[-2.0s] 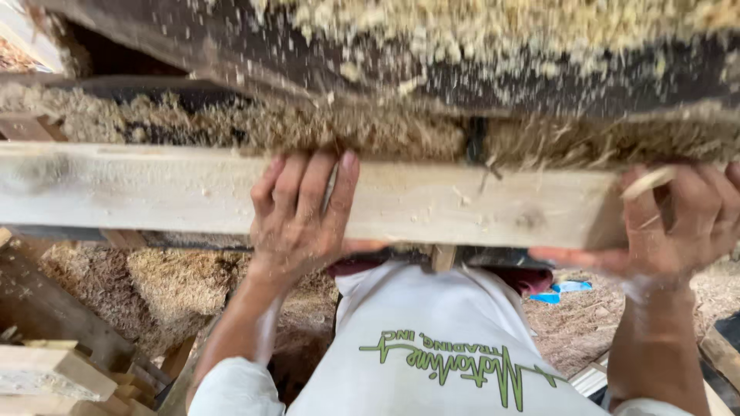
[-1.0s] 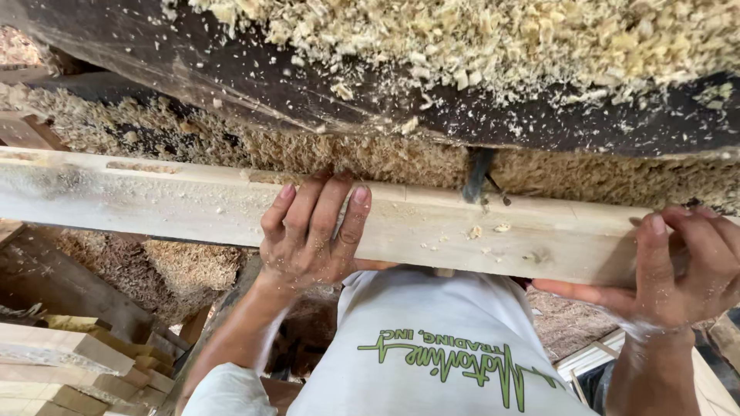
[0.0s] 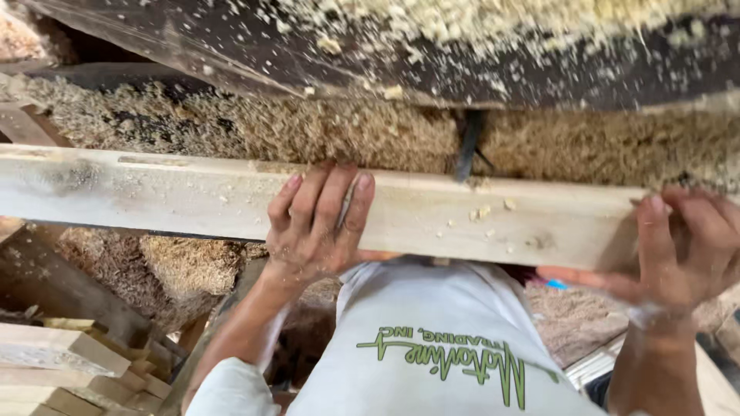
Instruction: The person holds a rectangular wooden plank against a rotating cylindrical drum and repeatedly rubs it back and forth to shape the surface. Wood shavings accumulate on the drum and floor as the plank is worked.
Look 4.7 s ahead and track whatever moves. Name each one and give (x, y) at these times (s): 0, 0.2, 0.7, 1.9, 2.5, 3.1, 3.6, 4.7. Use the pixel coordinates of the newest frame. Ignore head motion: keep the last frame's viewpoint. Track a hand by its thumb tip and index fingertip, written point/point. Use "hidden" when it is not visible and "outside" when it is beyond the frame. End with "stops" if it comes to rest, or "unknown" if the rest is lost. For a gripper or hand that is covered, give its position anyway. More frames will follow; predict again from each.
long pale wooden plank with slots: (335, 209) (339, 196) (338, 184) (343, 188) (328, 204) (340, 195) (353, 202) (358, 201)
left hand: (401, 248)/(365, 172) (400, 239)/(364, 166) (398, 230)/(363, 162) (407, 221)/(377, 150) (407, 236)/(375, 151) (406, 233)/(380, 166) (409, 215)/(383, 144) (406, 206)/(391, 156)
right hand: (553, 266)/(644, 194) (557, 260)/(650, 182) (563, 251)/(658, 168) (571, 250)/(672, 174) (565, 257)/(666, 181) (561, 248)/(672, 180) (601, 237)/(687, 176) (599, 252)/(639, 219)

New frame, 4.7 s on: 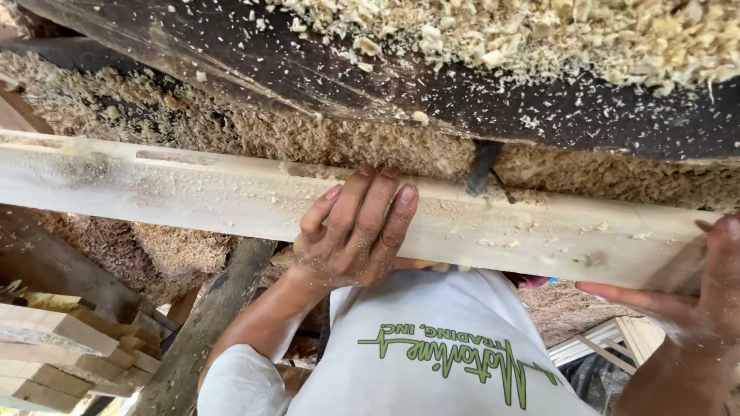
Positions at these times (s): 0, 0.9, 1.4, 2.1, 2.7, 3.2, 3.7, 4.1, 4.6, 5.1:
long pale wooden plank with slots: (364, 216) (370, 220) (379, 225) (368, 204) (351, 222) (344, 235) (338, 199) (339, 195) (334, 239) (339, 202)
left hand: (422, 238)/(409, 185) (431, 289)/(404, 211) (405, 228)/(411, 203) (433, 264)/(407, 196) (423, 276)/(396, 189) (407, 257)/(387, 171) (407, 272)/(392, 185) (393, 267)/(382, 192) (398, 240)/(388, 183) (400, 243)/(390, 189)
right hand: (603, 273)/(651, 251) (633, 244)/(636, 246) (643, 245)/(594, 261) (596, 276)/(660, 246) unknown

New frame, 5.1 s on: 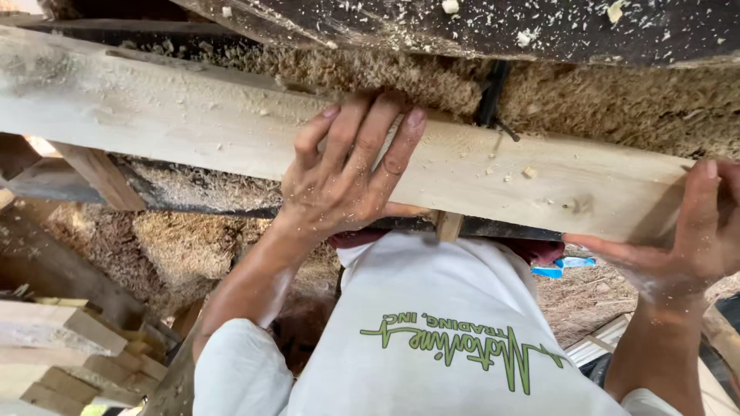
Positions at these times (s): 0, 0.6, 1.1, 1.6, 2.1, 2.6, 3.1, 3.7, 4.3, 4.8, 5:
long pale wooden plank with slots: (358, 153) (373, 154) (366, 141) (360, 169) (354, 151) (354, 127) (352, 177) (346, 155) (352, 158) (343, 146) (340, 153)
left hand: (419, 187)/(413, 123) (427, 171)/(424, 113) (434, 196)/(410, 107) (428, 195)/(406, 106) (412, 204)/(393, 119) (422, 192)/(397, 105) (414, 209)/(392, 124) (422, 193)/(389, 96) (422, 200)/(394, 100) (412, 206)/(379, 118) (412, 204)/(381, 115)
right hand: (576, 238)/(696, 174) (599, 226)/(722, 154) (593, 203)/(725, 114) (589, 216)/(712, 125) (583, 226)/(690, 160) (595, 190)/(712, 113) (578, 228)/(692, 157) (569, 209)/(683, 136) (574, 189)/(716, 99) (569, 222)/(685, 146) (558, 229)/(667, 150)

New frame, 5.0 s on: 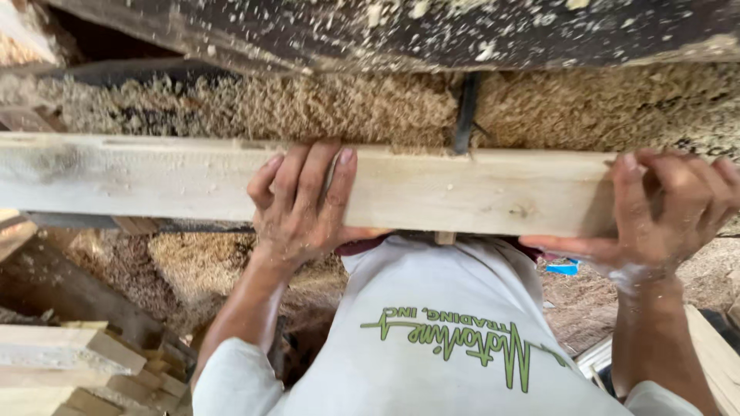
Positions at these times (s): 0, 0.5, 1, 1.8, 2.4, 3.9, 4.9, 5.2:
long pale wooden plank with slots: (318, 185) (323, 185) (351, 197) (289, 216) (259, 174) (247, 169) (248, 162) (250, 160)
left hand: (390, 225)/(350, 149) (399, 220)/(352, 139) (437, 235)/(395, 153) (360, 238)/(317, 179) (404, 239)/(365, 159) (404, 222)/(355, 134) stops
right hand: (534, 239)/(622, 160) (546, 232)/(647, 145) (509, 231)/(584, 141) (561, 257)/(608, 202) (514, 230)/(533, 179) (520, 176)/(546, 157) (522, 182)/(546, 160) (529, 182)/(551, 161)

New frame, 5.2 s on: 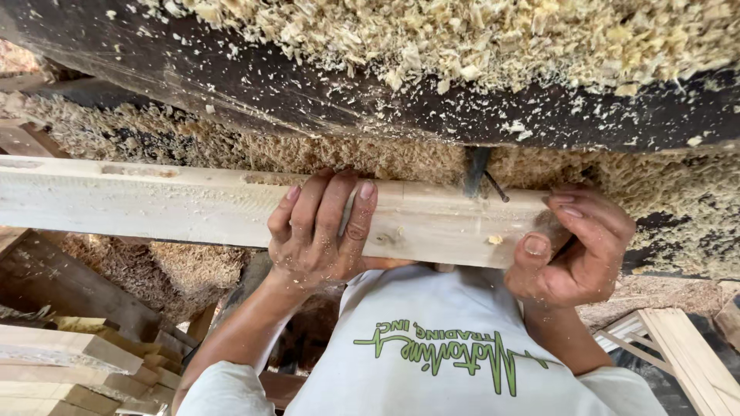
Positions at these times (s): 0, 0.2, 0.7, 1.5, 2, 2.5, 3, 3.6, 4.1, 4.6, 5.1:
long pale wooden plank with slots: (254, 210) (258, 208) (252, 242) (264, 203) (298, 208) (308, 203) (268, 233) (266, 201) (265, 229) (277, 229) (279, 217)
left hand: (411, 263)/(367, 183) (407, 262)/(363, 183) (414, 285)/(369, 208) (417, 255)/(375, 182) (451, 297)/(434, 210) (464, 307)/(450, 211) (419, 277)/(378, 204) (418, 254)/(383, 180) (420, 275)/(380, 196) (411, 283)/(389, 207) (422, 272)/(395, 195)
right hand: (540, 241)/(563, 217) (546, 239)/(571, 212) (531, 263)/(559, 232) (553, 239)/(583, 213) (574, 299)/(612, 270) (594, 292)/(621, 269) (560, 254)/(581, 230) (566, 228)/(592, 204) (575, 258)/(601, 222) (563, 263)/(592, 232) (578, 250)/(605, 223)

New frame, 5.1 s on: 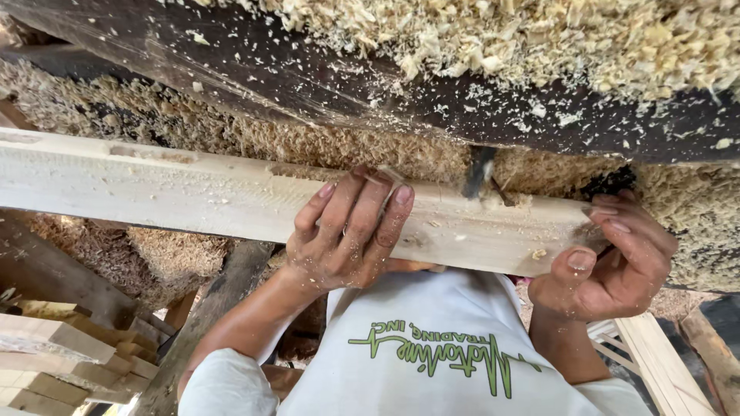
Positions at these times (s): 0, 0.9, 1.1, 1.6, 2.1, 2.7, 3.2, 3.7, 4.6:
long pale wooden plank with slots: (280, 205) (276, 244) (278, 222) (282, 208) (276, 214) (288, 232) (286, 217) (279, 220) (282, 239)
left hand: (427, 267)/(404, 187) (423, 294)/(396, 214) (422, 277)/(403, 202) (431, 270)/(411, 191) (444, 288)/(408, 193) (431, 289)/(407, 213) (429, 276)/(406, 203) (441, 288)/(407, 199) (437, 286)/(412, 191)
right hand: (584, 250)/(610, 224) (569, 272)/(596, 248) (578, 262)/(606, 239) (591, 255)/(632, 229) (597, 267)/(631, 231) (590, 276)/(620, 249) (604, 270)/(632, 240) (586, 261)/(619, 237) (586, 253)/(619, 222)

